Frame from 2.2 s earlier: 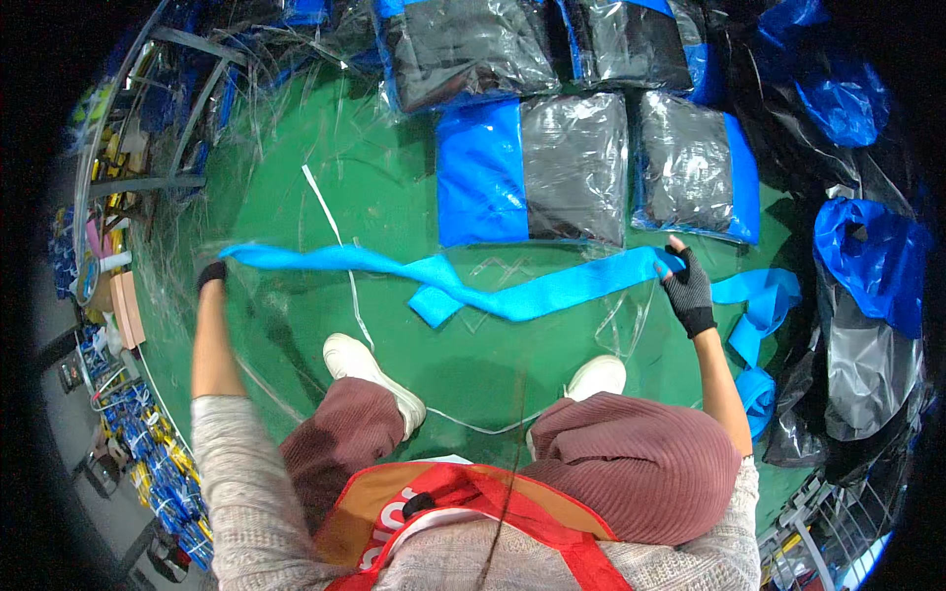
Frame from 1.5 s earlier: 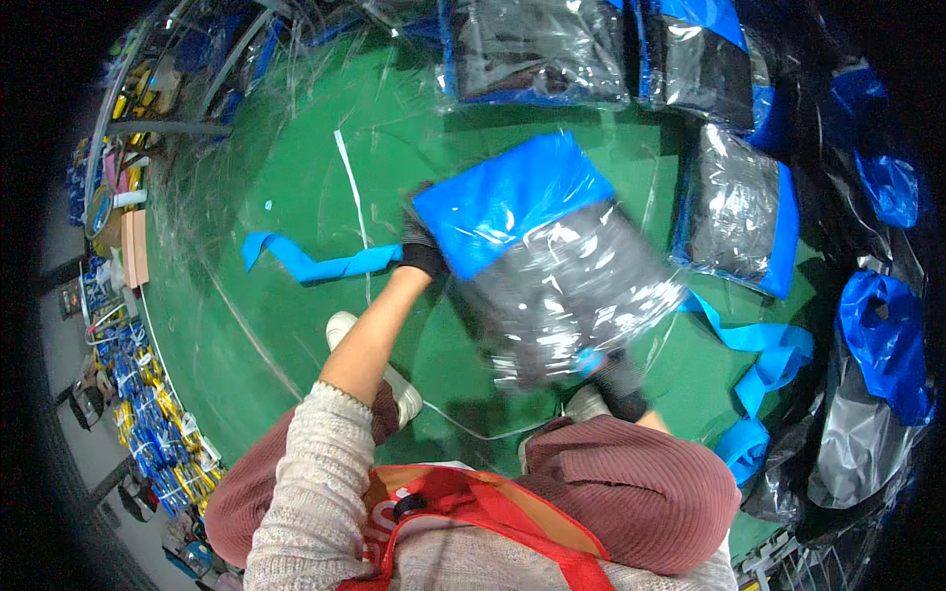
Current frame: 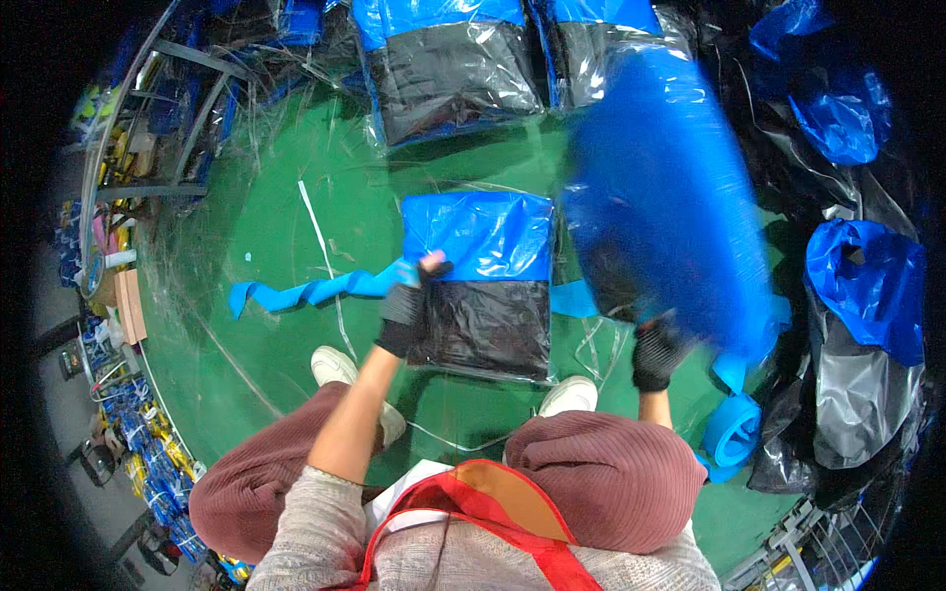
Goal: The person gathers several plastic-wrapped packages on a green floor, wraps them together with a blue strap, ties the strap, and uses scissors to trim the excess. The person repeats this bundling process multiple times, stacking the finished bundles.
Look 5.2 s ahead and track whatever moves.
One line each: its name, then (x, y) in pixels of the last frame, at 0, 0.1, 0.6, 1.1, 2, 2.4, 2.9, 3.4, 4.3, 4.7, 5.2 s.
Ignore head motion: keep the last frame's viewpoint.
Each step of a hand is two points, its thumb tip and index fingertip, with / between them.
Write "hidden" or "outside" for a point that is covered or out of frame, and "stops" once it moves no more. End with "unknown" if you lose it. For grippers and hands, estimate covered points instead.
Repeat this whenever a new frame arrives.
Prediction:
blue and black wrapped package: (668, 207) (491, 298) (462, 290) (468, 289) (484, 226) (484, 226) (484, 226) (484, 226) (484, 226) hidden hidden
blue and black wrapped package: (606, 33) (606, 33) (606, 33) (606, 33) (602, 33) (565, 144) (467, 103) (455, 51) (456, 321) (467, 286) (452, 305)
blue and black wrapped package: (448, 62) (448, 62) (448, 62) (448, 62) (448, 62) (448, 62) (422, 43) (435, 118) (463, 265) (468, 208) hidden
left hand: (432, 256)/(442, 245) (356, 236)/(426, 245) (391, 276)/(395, 272) (420, 281)/(393, 272) (589, 63)/(538, 49) (477, 148)/(476, 148) (413, 116)/(383, 117) (343, 38)/(374, 62) (413, 332)/(408, 332) (413, 224)/(380, 213) (347, 53)/(347, 65)
right hand: (645, 296)/(660, 275) (563, 340)/(566, 315) (519, 293)/(564, 255) (511, 291)/(547, 248) (683, 137)/(661, 145) (657, 133)/(654, 129) (518, 68)/(542, 79) (554, 9)/(543, 42) (513, 322)/(544, 298) (541, 225)/(571, 223) (563, 49)/(557, 56)

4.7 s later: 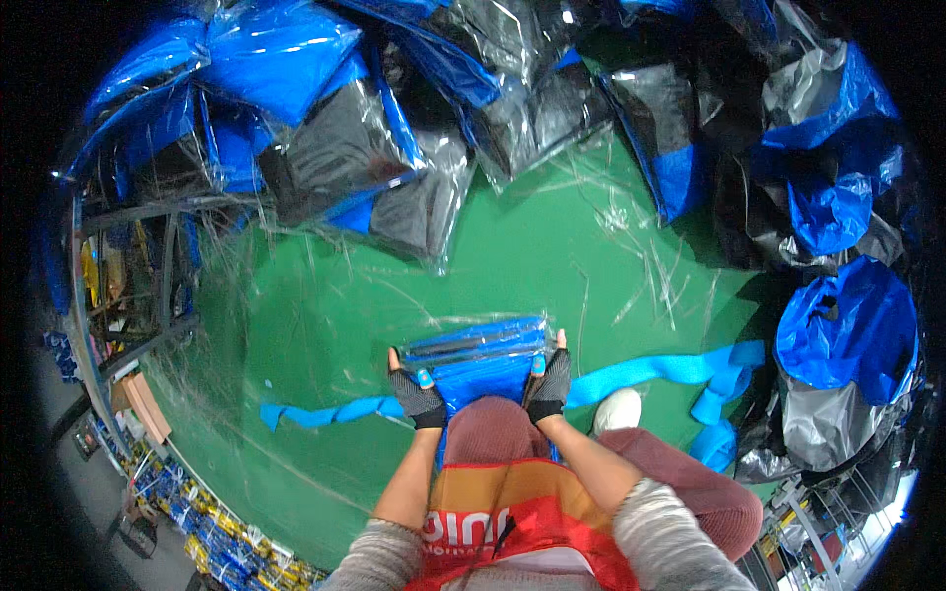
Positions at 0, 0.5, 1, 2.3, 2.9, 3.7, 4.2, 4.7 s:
blue and black wrapped package: (337, 151) (344, 143) (375, 213) hidden (463, 384) hidden hidden hidden
blue and black wrapped package: (525, 111) (510, 91) (505, 289) (445, 351) (474, 437) (474, 390) (477, 381) (477, 381)
blue and black wrapped package: (409, 207) (409, 207) (409, 207) (409, 207) (409, 207) (409, 207) (409, 207) (386, 252)
blue and black wrapped package: hidden hidden (540, 95) (540, 95) (540, 95) (540, 95) (540, 95) (597, 193)
left hand: (426, 368)/(390, 353) (299, 176)/(302, 181) (392, 321)/(387, 307) (278, 341)/(324, 298) (423, 461)/(423, 467) (407, 369)/(392, 362) (386, 258)/(371, 259) (363, 282)/(353, 274)
right hand: (539, 356)/(563, 333) (540, 142)/(532, 140) (627, 284)/(637, 230) (537, 329)/(476, 266) (525, 470)/(533, 413) (524, 354)/(554, 356) (611, 238)/(613, 226) (642, 257)/(640, 219)

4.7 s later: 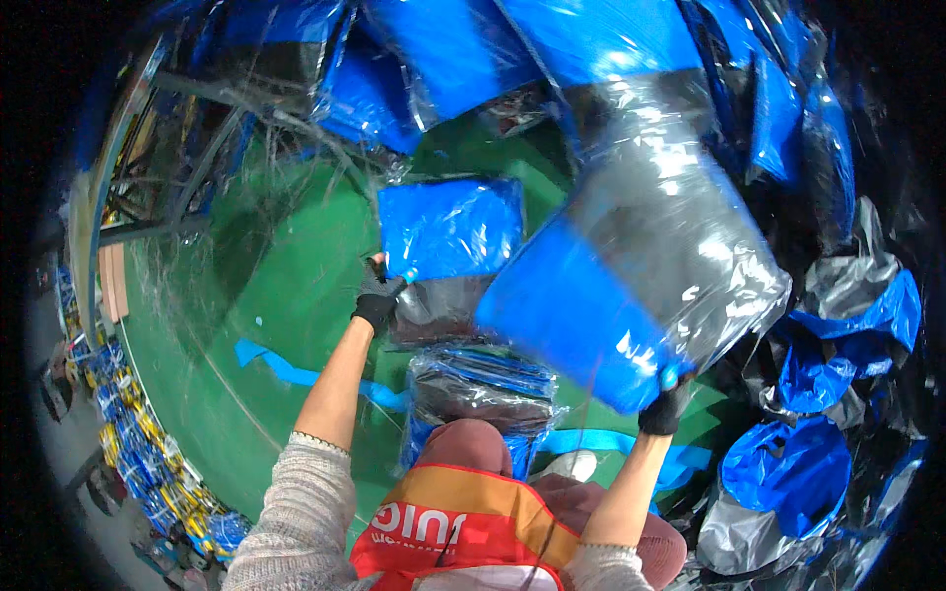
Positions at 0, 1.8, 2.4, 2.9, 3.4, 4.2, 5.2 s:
blue and black wrapped package: (636, 281) (473, 450) (485, 413) (487, 430) (487, 430) (487, 430) hidden
blue and black wrapped package: hidden (611, 261) (611, 261) (620, 264) (541, 344) (552, 278) (449, 486)
blue and black wrapped package: (715, 273) (715, 273) (715, 273) (714, 270) (742, 311) (567, 376) hidden
left hand: (403, 269)/(395, 256) (434, 473)/(443, 425) (496, 439)/(500, 387) (640, 252)/(673, 182) (523, 409)/(523, 407) (483, 247)/(492, 252) (363, 479)/(375, 465)
right hand: (670, 370)/(676, 336) (511, 486)/(556, 452) (499, 463)/(543, 445) (699, 314)/(691, 327) (707, 349)/(700, 352) (622, 256)/(617, 273) (506, 534)/(548, 480)

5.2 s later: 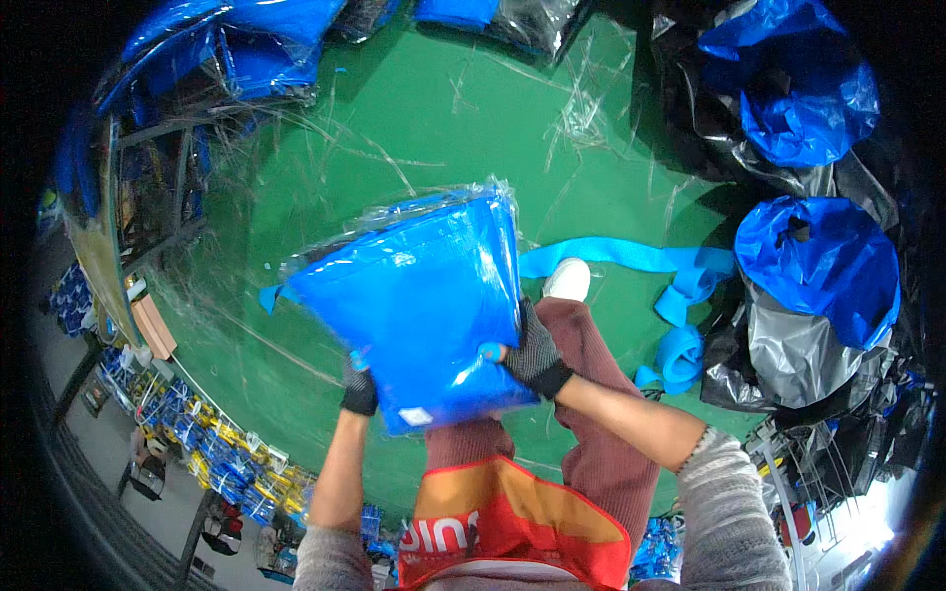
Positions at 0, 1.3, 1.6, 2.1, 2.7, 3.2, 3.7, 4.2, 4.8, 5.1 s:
long light-blue strap: (599, 250) (599, 250) (599, 250) (599, 250) (617, 251) (557, 264) (502, 292) (479, 275) (464, 332) (455, 334)
blue and black wrapped package: (421, 313) (462, 272) (432, 260) (442, 261) (434, 266) stops
left hand: (358, 340)/(371, 329) (451, 287)/(429, 225) (416, 268)/(371, 232) (402, 258)/(388, 255) (360, 273)/(375, 276) (312, 361)/(322, 359) (474, 353)/(480, 316) (446, 274)/(444, 251) (448, 407)/(425, 402) (415, 373)/(403, 354)
right hand: (478, 343)/(514, 282) (482, 319)/(519, 287) (467, 289)/(536, 247) (538, 242)/(530, 235) (581, 239)/(597, 257) (473, 291)/(482, 263) (460, 355)/(463, 308) (368, 425)/(379, 431) (653, 294)/(666, 278) (646, 439)/(655, 428)

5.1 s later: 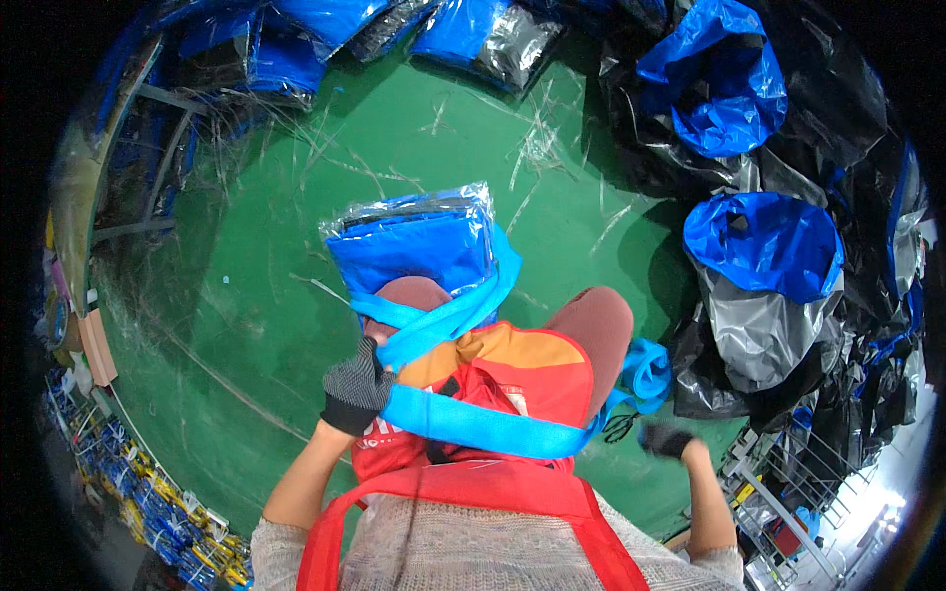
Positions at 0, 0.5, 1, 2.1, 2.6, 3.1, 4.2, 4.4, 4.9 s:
long light-blue strap: (429, 332) (415, 285) (457, 321) (413, 283) (423, 299) (474, 282) (500, 324) (501, 318) (534, 303)
blue and black wrapped package: (417, 254) (417, 254) (417, 254) (417, 254) (417, 254) (456, 284) (472, 320) (475, 317) (474, 312)
left hand: (386, 368)/(374, 345) (407, 274)/(405, 279) (432, 327)/(437, 316) (377, 281)/(391, 278) (390, 396)/(393, 397) (401, 348)/(401, 348) (415, 379)/(405, 381) (414, 376)/(406, 379) (406, 353)/(399, 353)
right hand: (637, 442)/(643, 432) (501, 277)/(479, 288) (564, 477)/(563, 486) (417, 243)/(424, 223) (402, 168)/(404, 148) (464, 189)/(476, 181) (529, 247)/(540, 255) (529, 245)/(539, 252) (527, 223)/(530, 229)

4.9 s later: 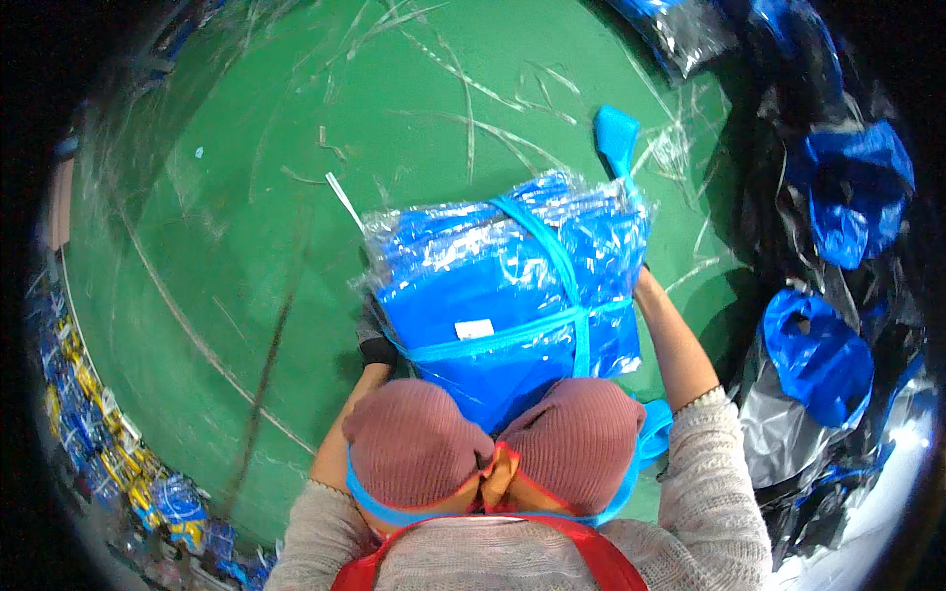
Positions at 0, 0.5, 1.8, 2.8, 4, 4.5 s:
long light-blue strap: (569, 315) (554, 216) (506, 277) (452, 341) (391, 313) (355, 222)
blue and black wrapped package: (506, 303) (490, 254) hidden hidden hidden hidden
left hand: (398, 322)/(388, 318) (295, 249)/(325, 228) (324, 358)/(319, 351) (298, 314)/(303, 336) (377, 314)/(392, 314) (301, 270)/(327, 270)
right hand: (614, 225)/(609, 233) (689, 204)/(657, 195) (582, 353)/(583, 349) (637, 296)/(630, 318) (366, 296)/(368, 296) (307, 277)/(348, 291)

